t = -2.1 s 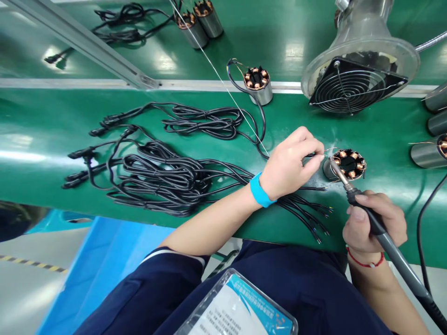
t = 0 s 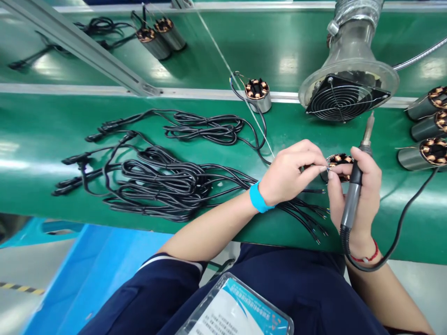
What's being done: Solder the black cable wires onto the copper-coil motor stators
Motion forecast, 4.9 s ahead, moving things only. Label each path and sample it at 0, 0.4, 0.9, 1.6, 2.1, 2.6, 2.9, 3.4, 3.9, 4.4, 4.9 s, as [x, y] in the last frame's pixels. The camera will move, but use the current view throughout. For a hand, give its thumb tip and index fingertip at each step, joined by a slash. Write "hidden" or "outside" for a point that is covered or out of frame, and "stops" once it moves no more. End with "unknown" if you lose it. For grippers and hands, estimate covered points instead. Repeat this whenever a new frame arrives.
soldering iron: [355, 181] [362, 184] [359, 170] [380, 232] [376, 234] [374, 233] [376, 232] [376, 199] [367, 175] [359, 176] [363, 175]
copper-coil motor stator: [339, 167] [339, 167] [336, 168] [340, 169] [340, 169] [340, 169] [340, 169] [340, 169] [336, 169] [333, 177] [336, 177]
bundled black power cable: [205, 128] [205, 128] [207, 128] [216, 131] [217, 133] [217, 133] [217, 133] [215, 132] [206, 128] [207, 127] [211, 126]
thin silver solder wire: [234, 79] [234, 78] [220, 84] [234, 99] [237, 105] [237, 106] [237, 106] [232, 101] [219, 88] [217, 85] [223, 81]
left hand: [323, 165]/[326, 171] [320, 166]/[325, 171] [312, 162]/[317, 168] [312, 173]/[316, 179] [311, 172]/[315, 179] [311, 172]/[315, 179] [311, 172]/[315, 179] [312, 172]/[316, 177] [313, 171]/[316, 171] [324, 165]/[315, 169] [329, 176]/[314, 174]
right hand: [328, 176]/[350, 149] [336, 174]/[353, 147] [335, 169]/[348, 143] [360, 225]/[362, 210] [353, 223]/[350, 213] [355, 223]/[352, 211] [357, 222]/[355, 210] [354, 196]/[379, 170] [342, 171]/[345, 146] [335, 166]/[340, 145] [340, 171]/[350, 145]

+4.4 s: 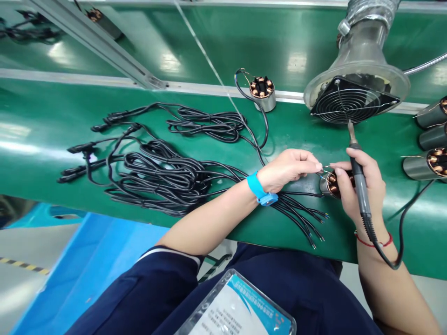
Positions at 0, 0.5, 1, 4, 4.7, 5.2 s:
soldering iron: [360, 183] [365, 183] [357, 189] hidden hidden [385, 186]
copper-coil motor stator: [334, 182] [338, 183] [337, 182] [248, 22] stops
bundled black power cable: [207, 125] [212, 124] [209, 123] outside outside outside
bundled black power cable: hidden hidden hidden hidden [197, 168] [216, 138]
thin silver solder wire: [220, 82] [226, 78] [225, 71] hidden [79, 70] [64, 34]
left hand: [326, 169]/[316, 173] [330, 181]/[314, 178] [331, 178]/[321, 185] outside [157, 169]/[185, 160] [188, 131]/[207, 119]
right hand: [336, 171]/[343, 150] [341, 176]/[353, 151] [334, 179]/[340, 160] unknown

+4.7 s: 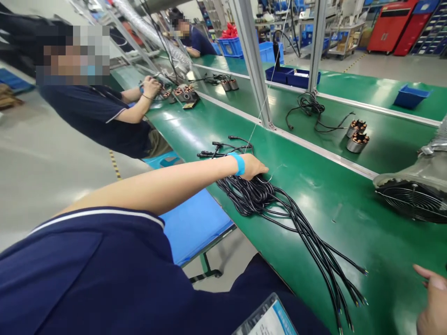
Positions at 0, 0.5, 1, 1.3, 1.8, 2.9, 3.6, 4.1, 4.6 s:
soldering iron: hidden outside outside outside outside [401, 279] [419, 285] [428, 290] outside
copper-coil motor stator: outside outside outside outside [411, 273] [381, 261] [394, 262] stops
bundled black power cable: [260, 184] [285, 171] [287, 166] [286, 165] [286, 165] [286, 165] [286, 165] [285, 166] [289, 167]
thin silver solder wire: [257, 123] [270, 116] [314, 132] [320, 128] [323, 132] [333, 137] [335, 140] [327, 142] [350, 143]
left hand: [250, 177]/[264, 178] [284, 166]/[295, 162] [324, 241]/[323, 242] [362, 237]/[355, 235] [358, 227]/[354, 236] [390, 247]/[372, 249] [364, 252]/[356, 255] [353, 271]/[352, 264] [376, 255]/[362, 247]

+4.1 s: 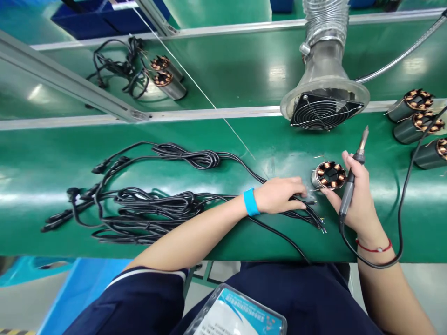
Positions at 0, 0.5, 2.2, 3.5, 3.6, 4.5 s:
soldering iron: [351, 181] [363, 204] [371, 203] [361, 205] [364, 203] [347, 181]
thin silver solder wire: [203, 93] [206, 76] [211, 95] [224, 109] [225, 109] [207, 84]
left hand: [306, 206]/[306, 200] [306, 188]/[298, 187] [304, 162]/[306, 166] [305, 159]/[306, 165] [305, 159]/[306, 165] [312, 159]/[306, 164]
right hand: [323, 189]/[343, 156] [328, 203]/[351, 174] [349, 199]/[352, 187] [342, 202]/[346, 189] [342, 200]/[348, 188] [321, 175]/[333, 152]

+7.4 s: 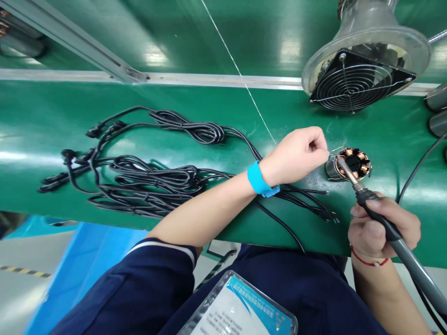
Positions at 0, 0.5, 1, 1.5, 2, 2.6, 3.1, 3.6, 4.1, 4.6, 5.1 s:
soldering iron: [388, 228] [390, 222] [383, 173] [372, 177] [384, 180] [375, 174] [395, 220] [385, 235] [382, 234] [384, 235] [384, 211]
thin silver solder wire: [239, 73] [239, 74] [231, 60] [235, 52] [245, 36] [239, 42] [249, 61] [254, 76] stops
left hand: [318, 156]/[320, 157] [319, 155]/[321, 157] [322, 155]/[324, 157] [331, 155]/[327, 158] [333, 159]/[334, 166] [323, 155]/[326, 163] [322, 159]/[325, 166] [323, 159]/[324, 166] [326, 158]/[325, 166] stops
right hand: [367, 225]/[364, 202] [366, 221]/[377, 200] [350, 169]/[381, 133] [340, 170]/[377, 142] [344, 169]/[384, 141] [342, 168]/[372, 140] [364, 208]/[389, 189] [359, 222]/[368, 210] [354, 220]/[367, 209] [354, 219]/[369, 207] [358, 200]/[393, 176]

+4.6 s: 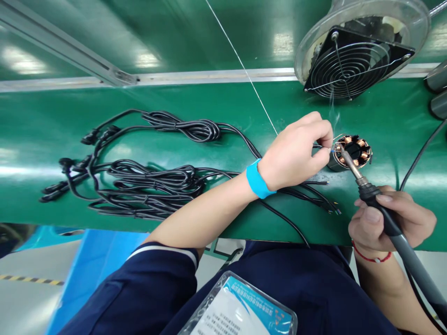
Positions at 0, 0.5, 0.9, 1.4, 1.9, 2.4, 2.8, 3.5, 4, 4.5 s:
soldering iron: [388, 221] [387, 195] [384, 175] [370, 152] [382, 155] [375, 154] [375, 155] [438, 164] outside hidden
copper-coil motor stator: [351, 153] [351, 153] [347, 151] [345, 152] [349, 151] [349, 151] [347, 153] [335, 140] [269, 77] [269, 77]
bundled black power cable: [182, 127] [180, 126] [175, 124] [174, 120] [179, 119] [179, 118] [177, 118] [166, 116] [177, 115] [177, 115]
thin silver solder wire: [243, 68] [242, 65] [237, 55] [207, 44] [211, 43] [209, 42] [203, 38] outside outside [165, 60]
left hand: [324, 148]/[323, 155] [322, 145]/[326, 154] [322, 146]/[327, 146] [328, 139]/[321, 143] [335, 145]/[326, 151] [345, 139]/[328, 149] [340, 135]/[327, 149] [315, 106]/[314, 120] [217, 10]/[217, 40] [277, 145]/[268, 147]
right hand: [356, 207]/[372, 193] [360, 187]/[395, 158] [352, 169]/[370, 136] [337, 159]/[355, 123] [345, 161]/[375, 122] [338, 162]/[371, 122] [339, 156]/[365, 123] [394, 164]/[417, 130] outside unknown

